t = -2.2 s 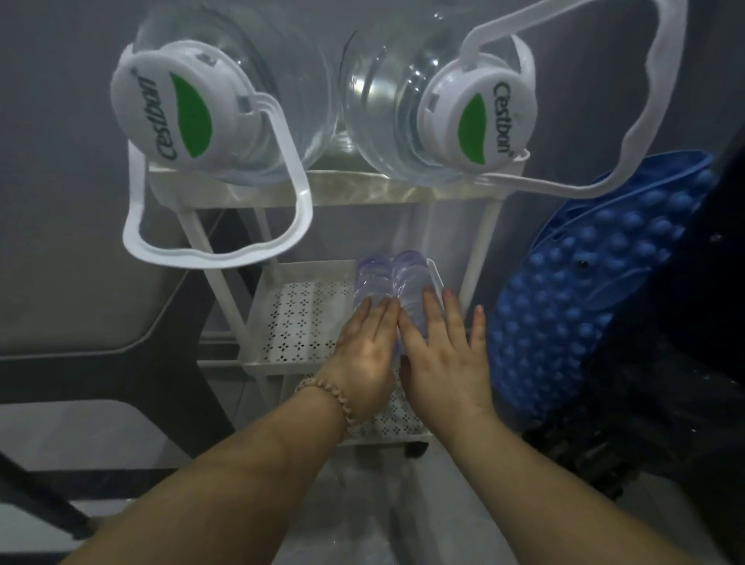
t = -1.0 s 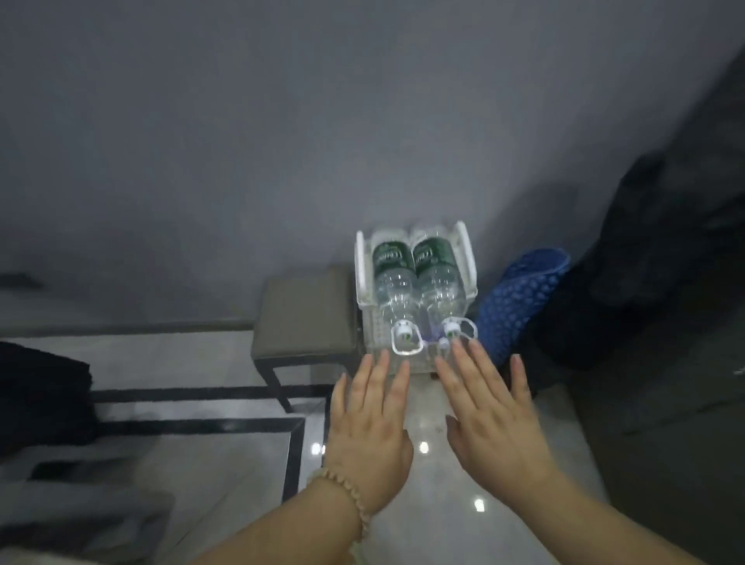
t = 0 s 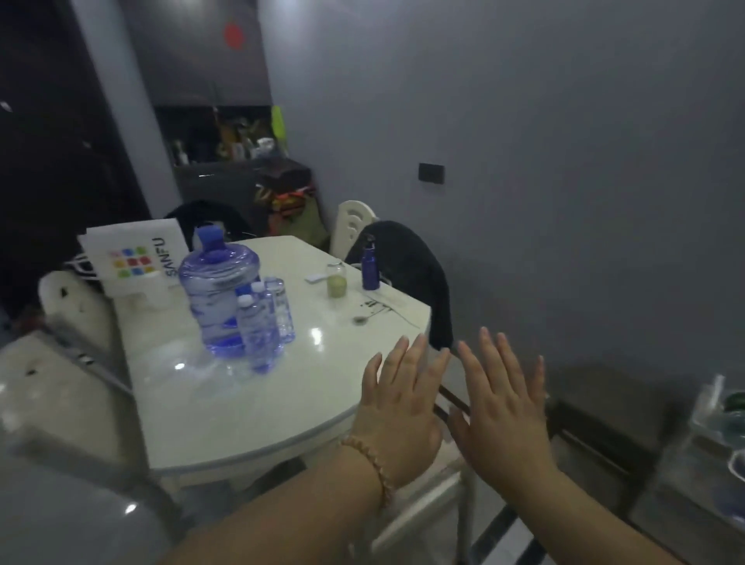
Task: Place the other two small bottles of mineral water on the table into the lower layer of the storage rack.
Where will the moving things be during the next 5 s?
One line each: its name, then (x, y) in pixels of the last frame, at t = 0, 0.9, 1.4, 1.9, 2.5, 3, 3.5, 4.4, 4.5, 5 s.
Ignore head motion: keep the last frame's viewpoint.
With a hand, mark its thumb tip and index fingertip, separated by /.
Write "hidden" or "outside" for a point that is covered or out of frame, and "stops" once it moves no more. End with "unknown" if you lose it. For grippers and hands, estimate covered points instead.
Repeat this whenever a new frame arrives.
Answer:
small clear water bottle: (265, 320) (265, 320) (263, 323) (261, 327) (248, 354) (234, 385) (241, 383) (311, 344) (333, 348) (576, 546)
small clear water bottle: (255, 334) (255, 334) (249, 338) (244, 342) (248, 374) (254, 390) (263, 391) (322, 373) (348, 385) outside
left hand: (446, 406)/(446, 345) (174, 372)/(188, 327) (227, 292)/(246, 273) (251, 289)/(266, 285) (203, 352)/(222, 345) (180, 401)/(204, 389) (202, 402)/(223, 374) (240, 393)/(261, 341) (255, 409)/(280, 350) outside
right hand: (448, 416)/(461, 349) (204, 369)/(219, 325) (223, 331)/(237, 297) (220, 332)/(227, 305) (203, 395)/(214, 372) (204, 415)/(222, 388) (208, 414)/(230, 382) (235, 401)/(262, 361) (251, 422)/(281, 376) outside

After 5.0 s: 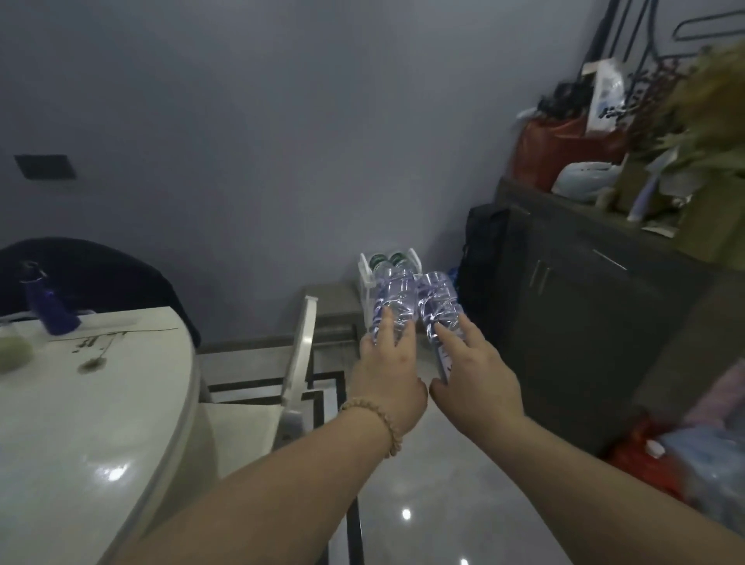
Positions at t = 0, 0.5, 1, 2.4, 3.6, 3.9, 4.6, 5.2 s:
small clear water bottle: (395, 310) (428, 284) (416, 275) (379, 314) (375, 309) (374, 307) (373, 305) (375, 294)
small clear water bottle: (440, 312) (461, 291) (439, 275) (393, 313) (384, 309) (385, 309) (383, 306) (381, 294)
left hand: (421, 375)/(410, 313) (446, 327)/(439, 287) (428, 307)/(422, 279) (388, 335)/(383, 319) (384, 318)/(383, 311) (382, 326)/(381, 311) (378, 318)/(375, 309) (370, 318)/(367, 309)
right hand: (433, 377)/(437, 317) (457, 332)/(459, 294) (439, 307)/(437, 281) (395, 338)/(393, 322) (387, 322)/(384, 311) (385, 323)/(383, 313) (384, 327)/(381, 310) (375, 322)/(374, 308)

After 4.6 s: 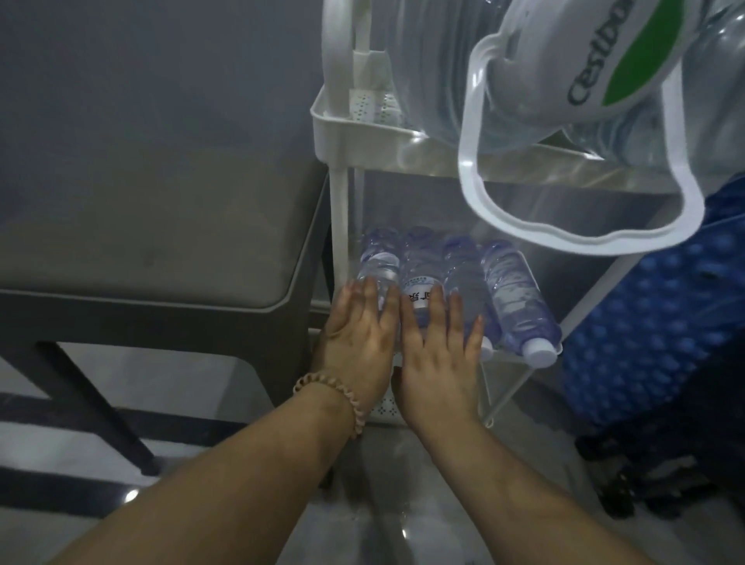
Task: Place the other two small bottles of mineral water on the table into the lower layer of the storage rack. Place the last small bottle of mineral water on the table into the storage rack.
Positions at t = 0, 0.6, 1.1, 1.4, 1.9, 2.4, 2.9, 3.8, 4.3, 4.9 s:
small clear water bottle: (423, 280) (441, 293) stops
left hand: (385, 334)/(384, 285) (257, 418)/(274, 315) unknown
right hand: (407, 364)/(412, 297) (304, 457)/(325, 329) unknown

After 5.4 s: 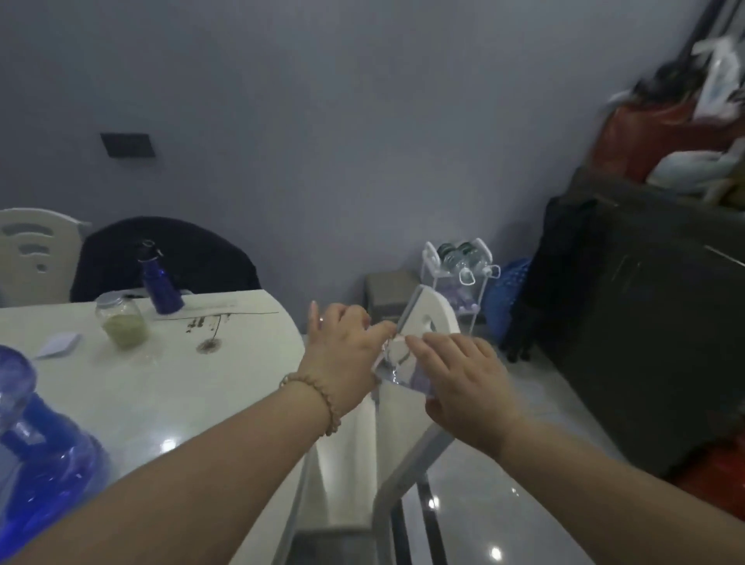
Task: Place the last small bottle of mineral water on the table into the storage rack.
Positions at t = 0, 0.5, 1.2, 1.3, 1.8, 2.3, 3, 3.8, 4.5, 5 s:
small clear water bottle: (396, 363) (595, 327) (550, 257) (542, 251) (498, 231) (469, 229) (461, 243) stops
left hand: (384, 367)/(393, 325) (608, 329)/(618, 294) (547, 253)/(566, 226) (539, 246)/(558, 223) (495, 225)/(503, 206) (466, 226)/(476, 209) (462, 255)/(454, 241) (463, 258)/(451, 241) (476, 232)/(468, 215) (498, 203)/(490, 181)
right hand: (434, 402)/(414, 345) (665, 374)/(632, 311) (586, 274)/(565, 244) (573, 264)/(556, 238) (524, 236)/(510, 218) (487, 238)/(479, 222) (461, 248)/(465, 237) (457, 250)/(461, 239) (478, 224)/(482, 211) (502, 202)/(502, 182)

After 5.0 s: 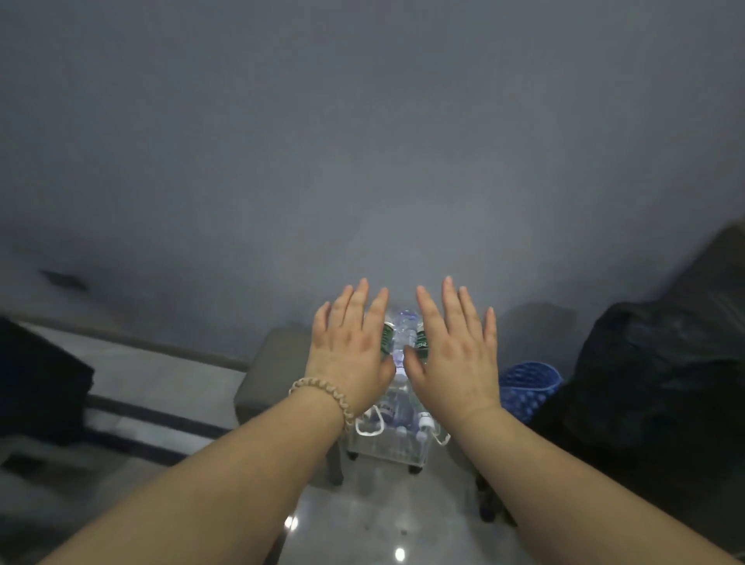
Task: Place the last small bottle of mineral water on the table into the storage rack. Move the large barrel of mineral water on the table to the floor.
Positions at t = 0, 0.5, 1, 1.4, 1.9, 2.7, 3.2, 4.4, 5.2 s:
left hand: (395, 345)/(382, 281) outside unknown
right hand: (404, 345)/(421, 286) outside unknown

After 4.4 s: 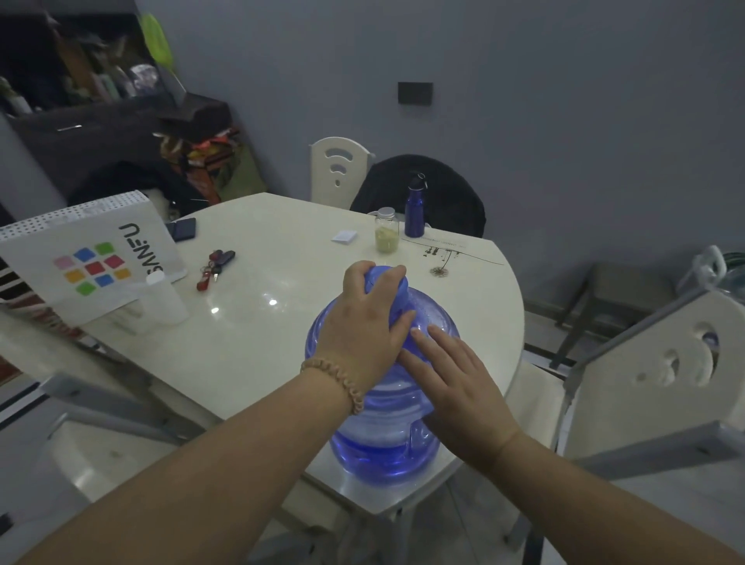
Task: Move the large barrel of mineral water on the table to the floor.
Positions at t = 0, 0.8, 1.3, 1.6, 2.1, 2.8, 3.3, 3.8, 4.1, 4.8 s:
large blue water barrel: (384, 384) (391, 398) (382, 402) (388, 422) (521, 513) outside outside outside outside (698, 259)
left hand: (411, 309)/(399, 268) (416, 325)/(420, 274) (398, 311)/(402, 289) (410, 322)/(418, 301) (650, 423)/(676, 389) unknown
right hand: (429, 405)/(396, 344) (398, 380)/(401, 328) (389, 388)/(384, 345) (397, 410)/(393, 365) (580, 545)/(599, 485) outside outside outside outside outside

